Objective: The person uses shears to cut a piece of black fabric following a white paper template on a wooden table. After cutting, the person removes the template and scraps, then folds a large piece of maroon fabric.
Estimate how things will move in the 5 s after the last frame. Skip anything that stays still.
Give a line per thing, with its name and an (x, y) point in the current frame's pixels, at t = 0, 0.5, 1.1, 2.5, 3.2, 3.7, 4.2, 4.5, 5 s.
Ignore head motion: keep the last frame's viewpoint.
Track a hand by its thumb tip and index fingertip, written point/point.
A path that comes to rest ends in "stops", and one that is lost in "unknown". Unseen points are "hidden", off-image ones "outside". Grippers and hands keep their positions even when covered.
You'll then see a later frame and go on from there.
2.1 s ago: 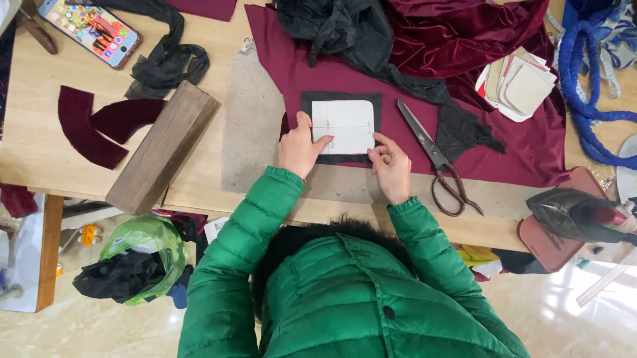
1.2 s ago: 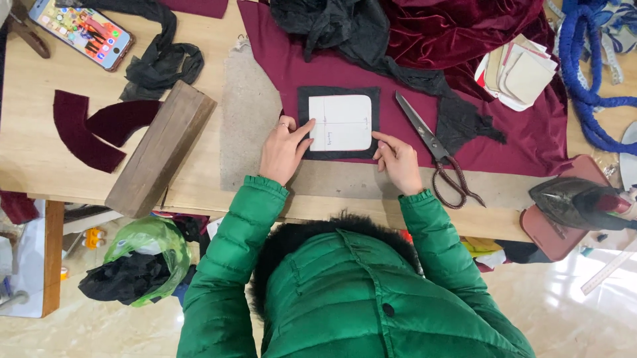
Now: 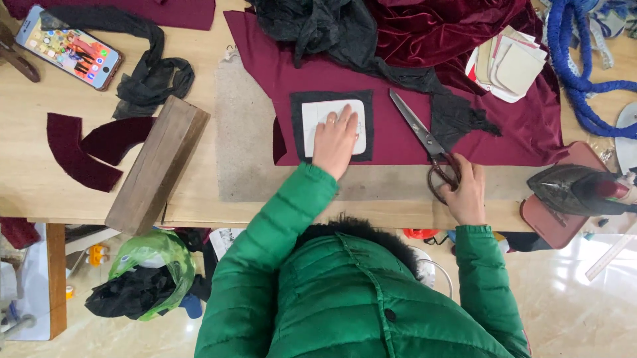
large tailor's shears: (434, 149) (434, 169) (420, 185) (415, 159) (427, 142) (436, 142) (426, 157) stops
left hand: (356, 134)/(356, 113) (330, 135)/(333, 114) (301, 160)/(293, 144) (354, 129)/(351, 99) (344, 99)/(340, 94) (349, 102)/(347, 93) (351, 105)/(348, 97) (350, 104)/(348, 99) (342, 109)/(340, 99)
right hand: (447, 187)/(456, 155) (431, 202)/(441, 178) (441, 197)/(416, 212) (425, 172)/(412, 159) (439, 153)/(422, 138) (451, 153)/(428, 138) (438, 184)/(424, 153) (430, 184)/(419, 151) (438, 173)/(420, 153)

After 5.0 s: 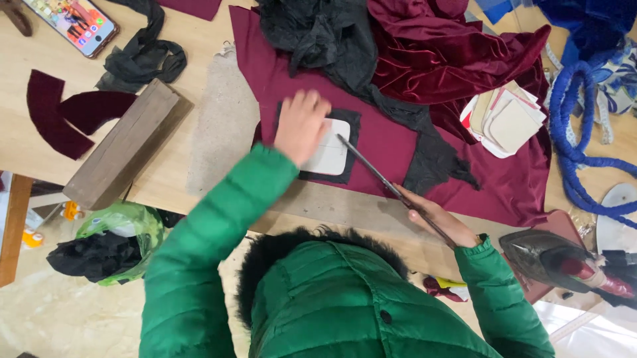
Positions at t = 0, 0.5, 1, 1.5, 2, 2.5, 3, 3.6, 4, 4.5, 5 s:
large tailor's shears: (394, 190) (413, 175) (411, 155) (414, 137) (407, 126) (387, 122) (368, 119) (356, 117) (369, 105) (419, 190) (411, 219)
long thin black fabric strip: hidden hidden hidden hidden hidden hidden (339, 105) (339, 105) (324, 97) (329, 91) (329, 91)
left hand: (326, 124)/(325, 114) (324, 180)/(316, 153) (326, 183)/(318, 154) (328, 181)/(319, 153) (328, 181)/(319, 152) (328, 181)/(320, 152) (328, 180)/(319, 152) (328, 181)/(319, 152) (329, 181)/(319, 152) (320, 204)/(309, 184) (313, 208)/(301, 188)
right hand: (404, 211)/(393, 186) (427, 194)/(408, 170) (422, 172)/(409, 150) (426, 163)/(409, 130) (416, 151)/(401, 119) (399, 155)/(380, 111) (385, 150)/(370, 110) (370, 147)/(357, 107) (382, 133)/(373, 100) (450, 210)/(423, 188) (449, 237)/(433, 251)

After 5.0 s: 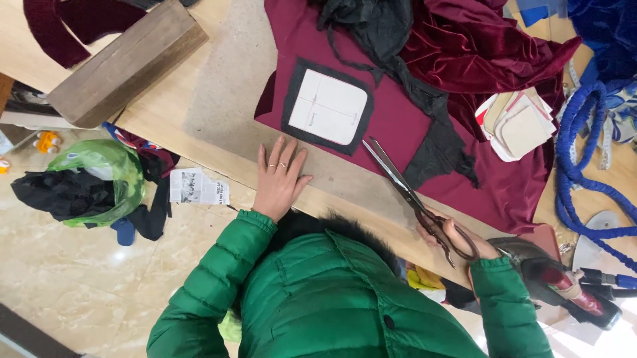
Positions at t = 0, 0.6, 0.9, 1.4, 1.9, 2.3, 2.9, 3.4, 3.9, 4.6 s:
large tailor's shears: (413, 200) (438, 177) (445, 153) (436, 125) (429, 124) (464, 151) (371, 214) (326, 203) (334, 199) (339, 178)
left hand: (313, 175)/(304, 152) (342, 182)/(340, 147) (343, 178)/(338, 148) (345, 177)/(343, 150) (346, 177)/(343, 150) (337, 173)/(334, 144) (292, 129)/(304, 103) (288, 133)/(304, 98) (287, 133)/(300, 91) (284, 127)/(297, 88)
right hand: (451, 221)/(427, 236) (465, 198)/(435, 173) (467, 167)/(436, 152) (467, 129)/(430, 122) (463, 129)/(425, 121) (498, 164)/(460, 149) (383, 249)/(360, 235) (325, 247)/(330, 210) (319, 221)/(339, 197) (325, 198)/(343, 179)

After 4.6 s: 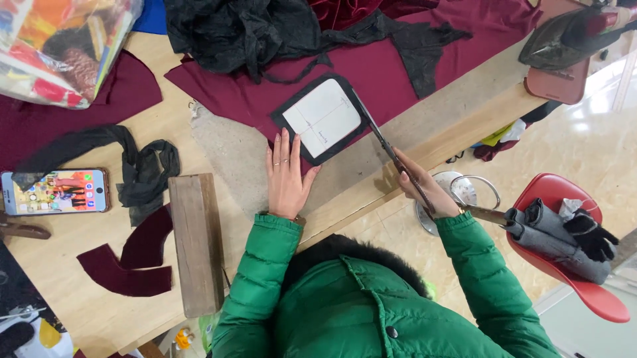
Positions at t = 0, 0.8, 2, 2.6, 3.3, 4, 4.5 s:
large tailor's shears: (390, 151) (386, 141) (379, 192) (350, 191) (351, 188) (363, 189) (369, 188)
left hand: (319, 166)/(297, 135) (318, 165)/(296, 135) (313, 151)/(316, 134) (346, 128)/(357, 124) (350, 137)/(361, 119) stops
right hand: (400, 174)/(393, 148) (393, 161)/(388, 136) (399, 207)/(369, 222) (352, 212)/(351, 192) (351, 209)/(353, 189) (364, 206)/(365, 186) (379, 203)/(369, 185)

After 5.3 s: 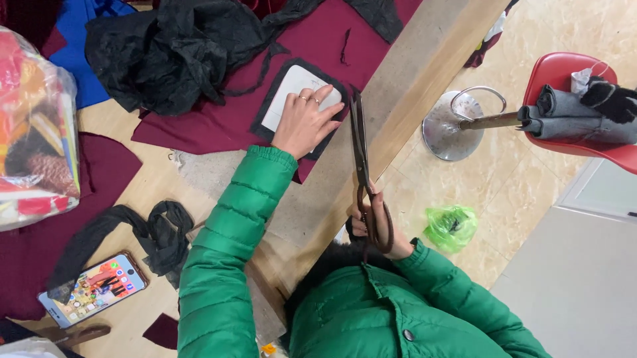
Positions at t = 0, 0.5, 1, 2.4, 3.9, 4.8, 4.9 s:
large tailor's shears: (362, 171) (379, 164) (386, 152) (430, 10) (377, 3) (401, 28) (392, 28)
left hand: (341, 123)/(340, 107) (332, 113)/(328, 110) (337, 116)/(332, 112) (378, 121)/(360, 112) (367, 102)/(333, 107) (317, 139)/(312, 153) (313, 138)/(308, 152)
right hand: (379, 188)/(357, 176) (392, 183)/(377, 164) (409, 169)/(387, 150) outside/(426, 3) outside/(361, 6) outside/(382, 28) outside/(371, 25)

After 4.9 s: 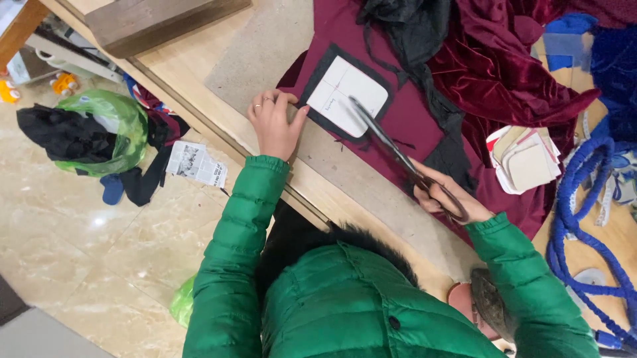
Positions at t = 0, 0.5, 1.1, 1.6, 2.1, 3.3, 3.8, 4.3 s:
large tailor's shears: (406, 164) (469, 127) (465, 129) stops
short black fabric sliver: (402, 143) (402, 143) (402, 143) (402, 143) (402, 143) (380, 155) (395, 156) hidden
left hand: (309, 108)/(295, 102) (292, 101)/(285, 94) (282, 105)/(284, 94) (309, 134)/(312, 99) (304, 123)/(306, 96) (303, 122)/(309, 102) (299, 127)/(303, 112) (287, 115)/(290, 100)
right hand: (432, 183)/(407, 157) (451, 157)/(484, 130) (452, 164)/(465, 145) (347, 146)/(355, 127) (348, 146)/(359, 124) (363, 151)/(373, 151) (383, 149)/(388, 151) (344, 148)/(347, 146)

